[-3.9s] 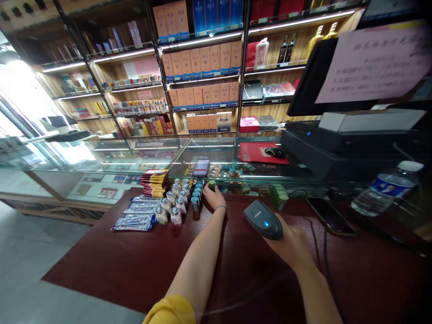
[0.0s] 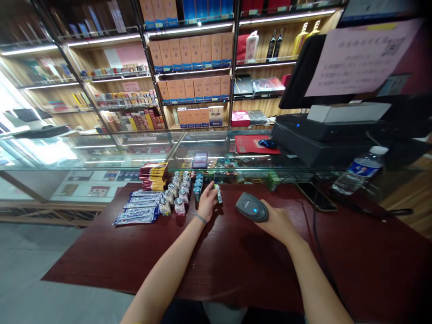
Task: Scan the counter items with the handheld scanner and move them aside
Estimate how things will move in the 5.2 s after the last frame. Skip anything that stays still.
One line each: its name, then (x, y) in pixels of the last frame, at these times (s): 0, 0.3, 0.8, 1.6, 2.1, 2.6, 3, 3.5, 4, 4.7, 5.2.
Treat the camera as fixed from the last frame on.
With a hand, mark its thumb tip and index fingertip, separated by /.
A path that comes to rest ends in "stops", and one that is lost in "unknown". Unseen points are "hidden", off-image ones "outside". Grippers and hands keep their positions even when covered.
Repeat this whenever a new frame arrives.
gray handheld barcode scanner: (252, 208) (256, 205) (271, 201) (296, 197) (309, 196) (319, 198) (328, 201) (326, 202) (311, 196) (252, 208) (245, 216)
small green gum pack: (218, 193) (212, 185) (210, 182) stops
small green gum pack: hidden hidden hidden hidden hidden (275, 183) (276, 181) (274, 181) (250, 187) (214, 190) (214, 190)
left hand: (218, 189)/(214, 182) (217, 186)/(209, 179) (215, 183)/(208, 178) (215, 181)/(209, 176) (225, 188)/(213, 179) (271, 192)/(266, 181) (283, 187)/(271, 177) (278, 185)/(271, 180) (253, 188)/(247, 183) (213, 187)/(213, 183) unknown
right hand: (256, 216)/(255, 207) (259, 214)/(260, 207) (271, 209)/(274, 201) (287, 205)/(295, 198) (302, 203)/(311, 197) unknown

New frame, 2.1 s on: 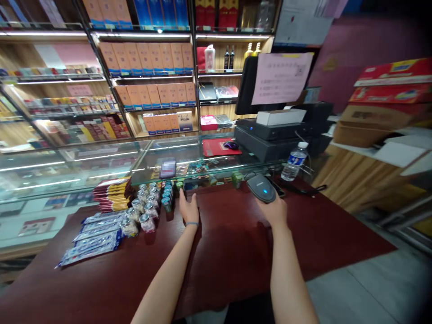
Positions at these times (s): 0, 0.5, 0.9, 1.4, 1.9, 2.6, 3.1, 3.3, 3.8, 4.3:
gray handheld barcode scanner: (262, 188) (270, 189) (276, 190) (275, 191) (264, 188) (219, 209) (214, 217) (214, 215) (224, 203) (229, 200)
small green gum pack: hidden (237, 181) (239, 179) (238, 180) (217, 188) (183, 198) (183, 197) (183, 197) (180, 199) (180, 194)
left hand: (195, 193)/(182, 187) (236, 190)/(231, 180) (245, 184)/(235, 176) (241, 182)/(235, 179) (220, 189)/(214, 185) (182, 195)/(182, 190) unknown

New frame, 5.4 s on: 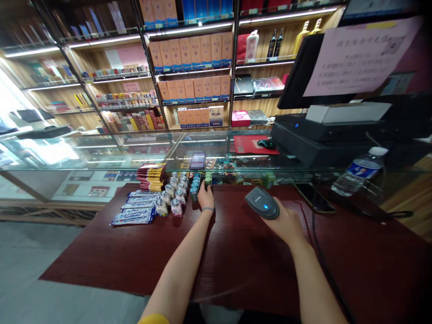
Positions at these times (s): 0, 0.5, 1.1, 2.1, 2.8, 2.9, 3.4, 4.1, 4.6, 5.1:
gray handheld barcode scanner: (262, 203) (270, 199) hidden (321, 201) (275, 199) (267, 201) (242, 215) (242, 215) (251, 204) (254, 203)
small green gum pack: hidden hidden (271, 181) (267, 180) (217, 192) (213, 194) (207, 191) stops
left hand: (209, 185)/(205, 179) (211, 188)/(205, 179) (260, 189)/(256, 179) (271, 183)/(264, 179) (217, 190)/(216, 185) (212, 190)/(214, 186) (206, 189)/(208, 185) (206, 189)/(209, 186) (215, 193)/(208, 191) (213, 192)/(207, 189)

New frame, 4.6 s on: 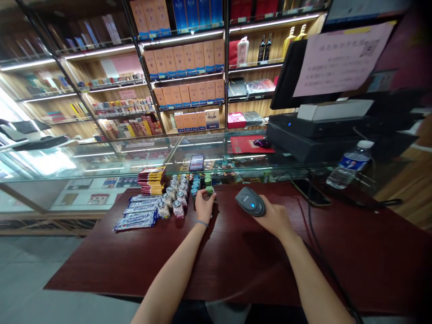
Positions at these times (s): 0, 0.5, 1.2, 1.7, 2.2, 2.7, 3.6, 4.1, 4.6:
gray handheld barcode scanner: (250, 202) (254, 200) (259, 199) (260, 198) (279, 190) (309, 191) (303, 190) (299, 190) (266, 194)
small green gum pack: hidden hidden hidden hidden hidden (264, 177) (263, 176) (240, 186) (212, 198)
left hand: (215, 193)/(209, 191) (214, 193)/(207, 190) (213, 190)/(206, 187) (217, 192)/(203, 184) (230, 190)/(226, 185) (267, 179)/(260, 174) (270, 177)/(261, 174) (242, 183)/(239, 178) (210, 193)/(214, 192)
right hand: (254, 209)/(255, 200) (256, 207)/(259, 198) (261, 206)/(264, 197) (262, 205)/(265, 196) (279, 197)/(286, 195) (304, 198)/(319, 196) unknown

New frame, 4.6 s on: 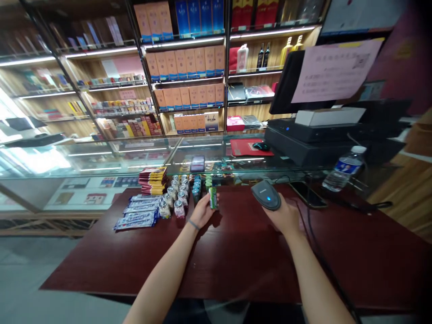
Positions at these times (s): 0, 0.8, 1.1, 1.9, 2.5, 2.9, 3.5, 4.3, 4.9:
gray handheld barcode scanner: (266, 195) (255, 203) (249, 211) (244, 211) (253, 201) (255, 200) (259, 200) stops
left hand: (211, 193)/(215, 192) (207, 192)/(209, 189) (206, 192)/(209, 192) (210, 194)/(211, 191) (213, 199)/(207, 196) (212, 201)/(206, 198) (212, 194)/(205, 191) (214, 195)/(204, 188) (213, 217)/(216, 217)
right hand: (265, 202)/(272, 198) (256, 211)/(259, 203) (252, 218)/(249, 205) (248, 217)/(246, 204) (255, 208)/(259, 198) (255, 207)/(260, 199) (258, 207)/(263, 198) (258, 206)/(264, 199) (261, 207)/(267, 203)

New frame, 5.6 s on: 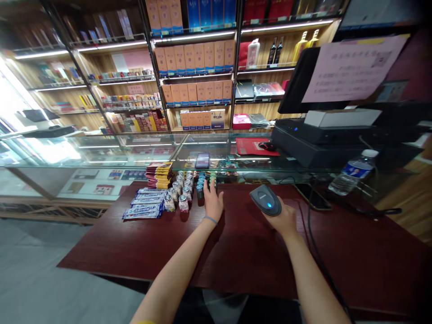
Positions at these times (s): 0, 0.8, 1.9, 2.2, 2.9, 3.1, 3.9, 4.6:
gray handheld barcode scanner: (266, 201) (263, 202) (260, 198) (245, 211) (247, 211) (267, 198) (320, 198) (325, 202)
small green gum pack: (213, 187) (213, 188) (223, 190) (213, 190) (214, 190) (223, 191) (274, 182) (277, 177)
left hand: (220, 192)/(214, 179) (215, 192)/(209, 182) (222, 193)/(222, 189) (211, 189)/(216, 187) (212, 189)/(216, 189) (219, 191)/(218, 188) (270, 188)/(267, 184) (272, 182)/(271, 178)
right hand: (264, 206)/(269, 202) (263, 207)/(267, 202) (260, 206)/(264, 197) (250, 218)/(248, 203) (252, 218)/(248, 205) (268, 205)/(271, 197) (310, 199)/(323, 199) (310, 201)/(327, 202)

